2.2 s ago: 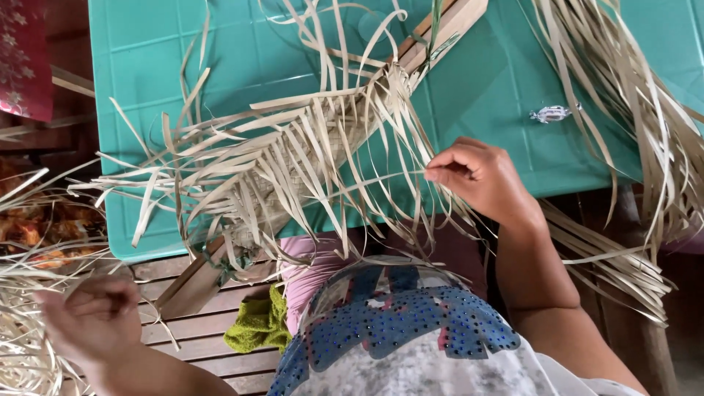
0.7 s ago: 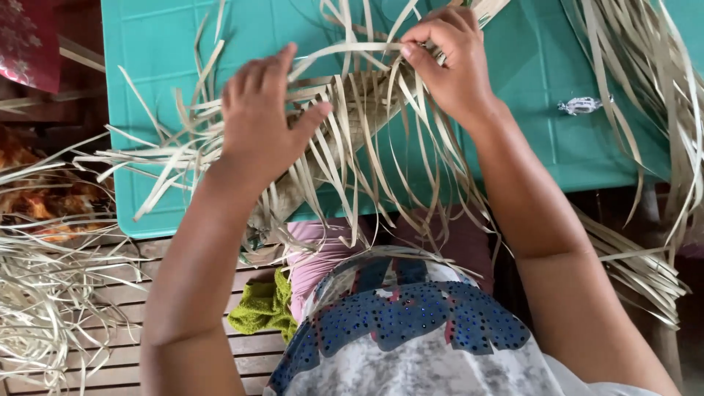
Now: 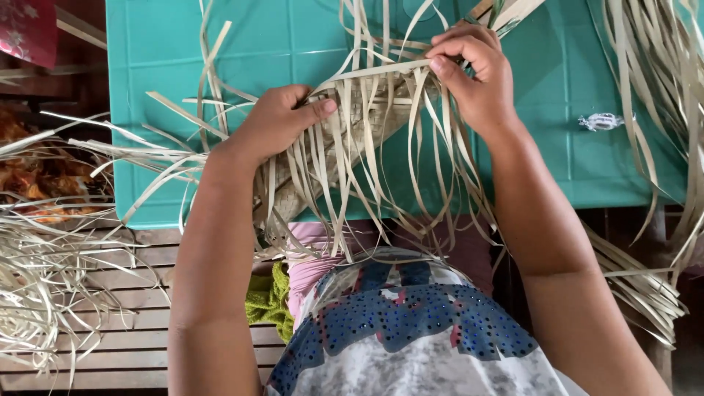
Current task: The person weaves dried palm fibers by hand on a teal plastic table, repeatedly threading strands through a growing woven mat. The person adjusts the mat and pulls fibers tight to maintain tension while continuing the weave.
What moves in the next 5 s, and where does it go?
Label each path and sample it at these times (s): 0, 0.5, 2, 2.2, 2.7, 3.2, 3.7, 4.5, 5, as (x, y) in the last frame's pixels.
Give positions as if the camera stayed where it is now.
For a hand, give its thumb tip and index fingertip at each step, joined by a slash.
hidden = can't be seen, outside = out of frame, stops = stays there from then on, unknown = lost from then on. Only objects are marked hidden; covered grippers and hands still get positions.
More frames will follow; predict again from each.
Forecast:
woven palm fiber mat on wooden slats: (328, 134) (326, 135) (351, 123) (351, 123) (349, 127) (355, 126) (358, 126) (358, 125) (349, 127)
single dried palm strip: (368, 72) (366, 71) (400, 53) (396, 62) (411, 63) hidden hidden (403, 69) (379, 65)
left hand: (335, 102)/(328, 111) (334, 102)/(328, 109) (359, 42)/(364, 52) (363, 61)/(365, 63) (385, 67)/(372, 81) (391, 68)/(388, 62) (382, 66)/(386, 67) (381, 69)/(385, 57) (355, 62)/(349, 62)
right hand: (434, 58)/(430, 58) (433, 58)/(430, 58) (434, 54)/(441, 26) (416, 89)/(417, 82) (433, 91)/(438, 84) (442, 80)/(442, 66) (444, 77)/(443, 62) (418, 74)/(429, 59) (411, 60)/(415, 67)

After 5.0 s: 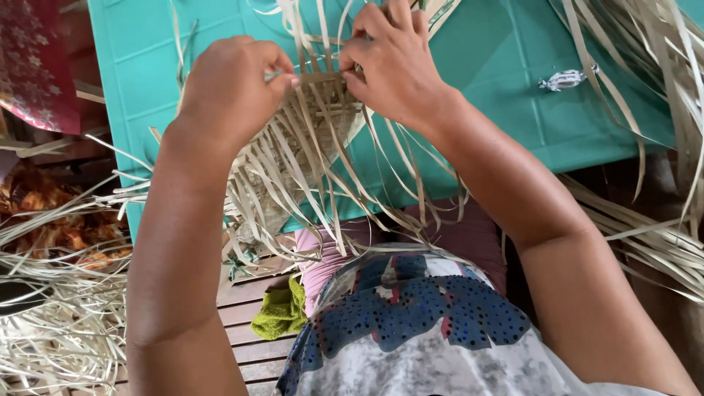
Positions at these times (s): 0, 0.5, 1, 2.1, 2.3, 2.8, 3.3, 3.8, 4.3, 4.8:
woven palm fiber mat on wooden slats: (305, 137) (302, 136) (300, 136) (299, 134) (298, 133) (290, 141) (291, 142) (294, 144) (297, 147) (304, 142)
left hand: (291, 79)/(287, 81) (292, 82)/(282, 84) (292, 82)/(287, 85) (289, 81)/(297, 82) (296, 76)/(281, 99) (297, 82)/(294, 95) (304, 79)/(300, 95) (299, 85)/(304, 97) (303, 90)/(300, 103) (310, 86)/(308, 93)
right hand: (346, 66)/(350, 71) (344, 65)/(349, 68) (336, 72)/(339, 66) (313, 75)/(314, 70) (289, 64)/(302, 61) (304, 123)/(307, 117) (323, 191)/(300, 197) (316, 116)/(329, 125) (348, 38)/(359, 50) (315, 58)/(352, 65)

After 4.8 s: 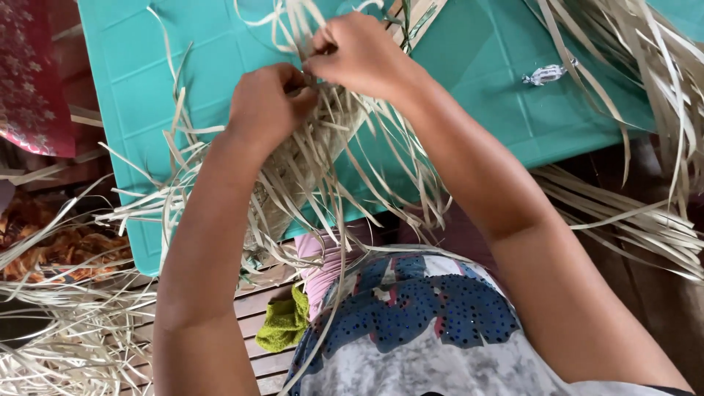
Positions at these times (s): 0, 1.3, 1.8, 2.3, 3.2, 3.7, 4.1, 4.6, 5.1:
left hand: (306, 92)/(303, 100) (316, 87)/(290, 95) (322, 83)/(308, 100) (312, 78)/(297, 99) (318, 80)/(293, 88) (330, 77)/(317, 92) (332, 79)/(322, 85) (323, 78)/(311, 85) (324, 81)/(326, 88)
right hand: (309, 66)/(345, 69) (340, 104)/(354, 106) (339, 70)/(341, 73) (340, 32)/(340, 7) (334, 119)/(337, 107) (340, 109)/(352, 93) (355, 70)/(347, 62) (354, 6)/outside (343, 47)/(355, 46)

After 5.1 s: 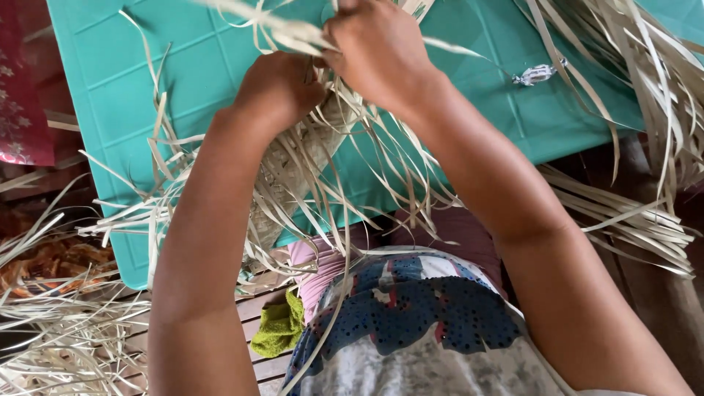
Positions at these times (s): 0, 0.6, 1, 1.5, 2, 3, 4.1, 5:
woven palm fiber mat on wooden slats: (293, 148) (291, 152) (291, 148) (291, 147) (293, 147) (296, 147) (286, 154) (270, 171)
left hand: (311, 86)/(312, 93) (311, 80)/(311, 94) (324, 85)/(312, 94) (310, 78)/(314, 83) (324, 79)/(313, 90) (320, 83)/(320, 95) (340, 47)/(316, 51) (288, 109)/(276, 42)
right hand: (328, 52)/(341, 50) (337, 146)/(355, 139) (336, 95)/(348, 84) (337, 96)/(340, 98) (342, 112)/(354, 78) (362, 23)/(389, 29) (302, 141)/(322, 75) (373, 104)/(361, 101)

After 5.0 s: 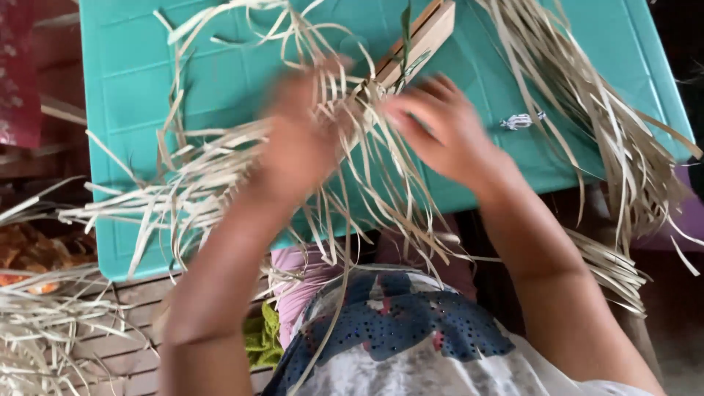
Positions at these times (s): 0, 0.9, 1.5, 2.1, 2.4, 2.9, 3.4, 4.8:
woven palm fiber mat on wooden slats: (286, 167) (273, 175) (290, 160) (300, 151) (301, 154) (303, 147) (296, 150) (286, 157)
left hand: (310, 114)/(313, 53) (366, 133)/(344, 92) (120, 184)/(124, 175) (357, 121)/(331, 107) (327, 116)/(327, 107) (303, 96)/(307, 102) (316, 91)/(301, 93) (307, 101)/(303, 108)
right hand: (392, 116)/(383, 112) (370, 169)/(378, 161) (450, 172)/(444, 167) (377, 91)/(373, 81) (353, 89)/(352, 87) (346, 84)/(344, 85) (320, 83)/(323, 81) (315, 126)/(309, 119)

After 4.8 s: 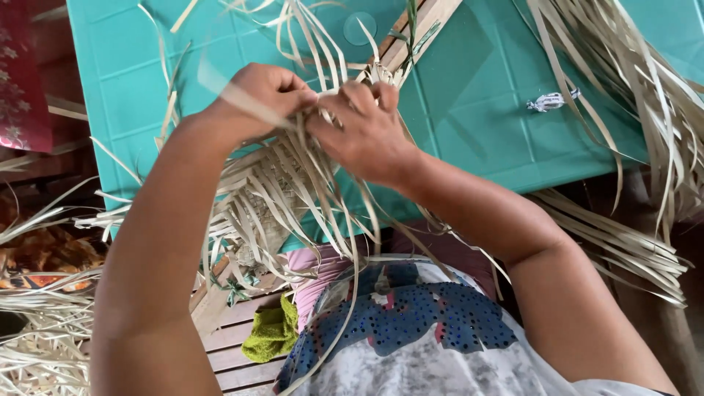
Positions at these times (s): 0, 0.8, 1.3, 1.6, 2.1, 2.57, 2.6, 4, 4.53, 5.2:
woven palm fiber mat on wooden slats: (292, 165) (294, 172) (297, 164) (295, 164) (301, 164) (299, 160) (300, 160) (301, 162) (301, 162) (308, 158)
left hand: (310, 102)/(306, 109) (311, 96)/(310, 105) (313, 97)/(300, 104) (306, 98)/(298, 110) (323, 86)/(309, 105) (314, 86)/(311, 98) (314, 86)/(309, 99) (329, 88)/(308, 87) (335, 84)/(325, 93) (335, 91)/(330, 97)
right hand: (319, 130)/(313, 124) (332, 113)/(331, 122) (329, 49)/(333, 67) (325, 88)/(337, 94) (350, 91)/(352, 99) (344, 87)/(343, 97) (343, 83)/(344, 95) (351, 127)/(374, 125) (357, 103)/(365, 118) (368, 53)/(373, 19)

